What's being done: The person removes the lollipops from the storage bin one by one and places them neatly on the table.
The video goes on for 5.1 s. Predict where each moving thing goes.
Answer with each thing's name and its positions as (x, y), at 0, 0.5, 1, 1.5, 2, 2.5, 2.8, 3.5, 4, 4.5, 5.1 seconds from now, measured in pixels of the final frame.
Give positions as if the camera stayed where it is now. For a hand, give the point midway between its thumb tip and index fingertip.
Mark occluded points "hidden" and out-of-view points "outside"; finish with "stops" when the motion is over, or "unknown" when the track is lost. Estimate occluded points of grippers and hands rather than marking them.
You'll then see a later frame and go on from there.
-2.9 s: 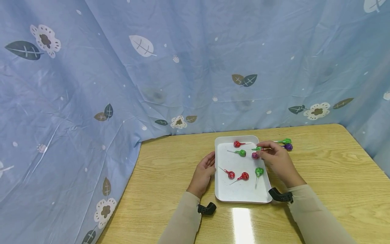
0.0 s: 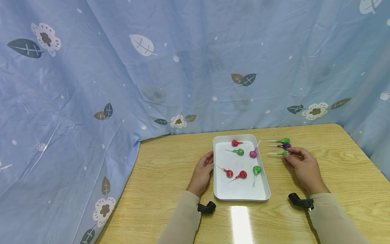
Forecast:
right hand: (288, 153) (290, 153) (290, 152) (292, 151) (293, 150) (293, 151) (293, 150) (284, 150) (266, 155) (252, 165) (246, 171)

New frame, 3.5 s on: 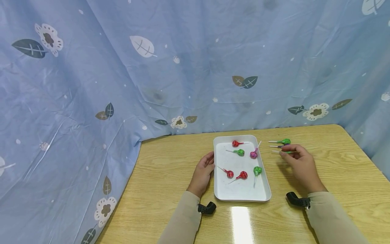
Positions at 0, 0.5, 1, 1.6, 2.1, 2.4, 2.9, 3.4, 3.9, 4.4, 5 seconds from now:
red lollipop: (243, 176) (243, 176) (243, 176) (243, 176) (243, 175) (243, 177) (245, 172) (251, 165) (264, 157) (277, 155) (288, 154)
right hand: (285, 151) (266, 156) (252, 166) (246, 172) (245, 177) (244, 179) (245, 174) (251, 167) (265, 158) (279, 154) (290, 153)

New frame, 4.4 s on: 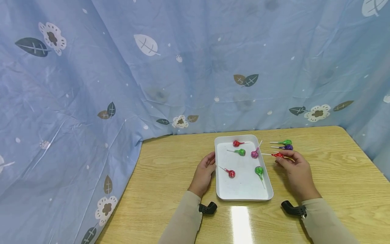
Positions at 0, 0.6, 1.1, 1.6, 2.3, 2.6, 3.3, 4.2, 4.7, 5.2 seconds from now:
red lollipop: (278, 155) (289, 155) (292, 156) (292, 157) (290, 159) (290, 159) stops
right hand: (280, 155) (292, 154) (294, 155) (295, 157) (297, 158) (297, 158) (299, 155) (297, 152) (288, 153) (279, 155)

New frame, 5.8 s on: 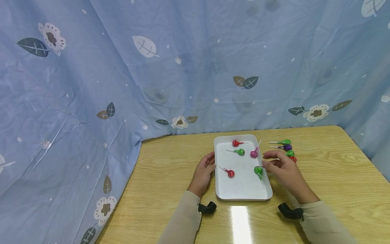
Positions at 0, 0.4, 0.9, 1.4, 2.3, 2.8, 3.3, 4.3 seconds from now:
green lollipop: (258, 171) (258, 171) (258, 171) (253, 175) (245, 181) (245, 181) (248, 177) (254, 166)
right hand: (265, 159) (258, 165) (249, 171) (247, 173) (245, 186) (245, 184) (246, 178) (255, 167)

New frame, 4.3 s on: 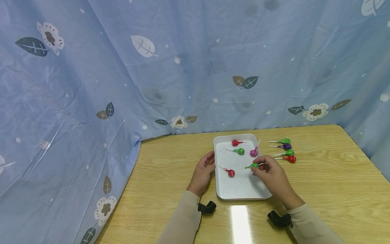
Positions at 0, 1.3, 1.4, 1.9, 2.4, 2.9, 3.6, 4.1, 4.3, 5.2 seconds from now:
green lollipop: (254, 165) (276, 160) (277, 160) (280, 160) (287, 160) (294, 160) (293, 162) stops
right hand: (254, 166) (278, 158) (279, 158) (283, 159) (290, 160) (296, 159) (296, 162) stops

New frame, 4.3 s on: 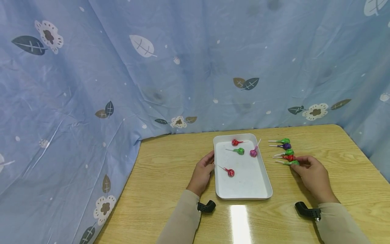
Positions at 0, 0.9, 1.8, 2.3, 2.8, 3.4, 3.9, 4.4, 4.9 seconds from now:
right hand: (296, 163) (297, 162) (301, 157) (301, 156) (296, 155) (287, 156) (272, 160) (260, 165) (252, 168)

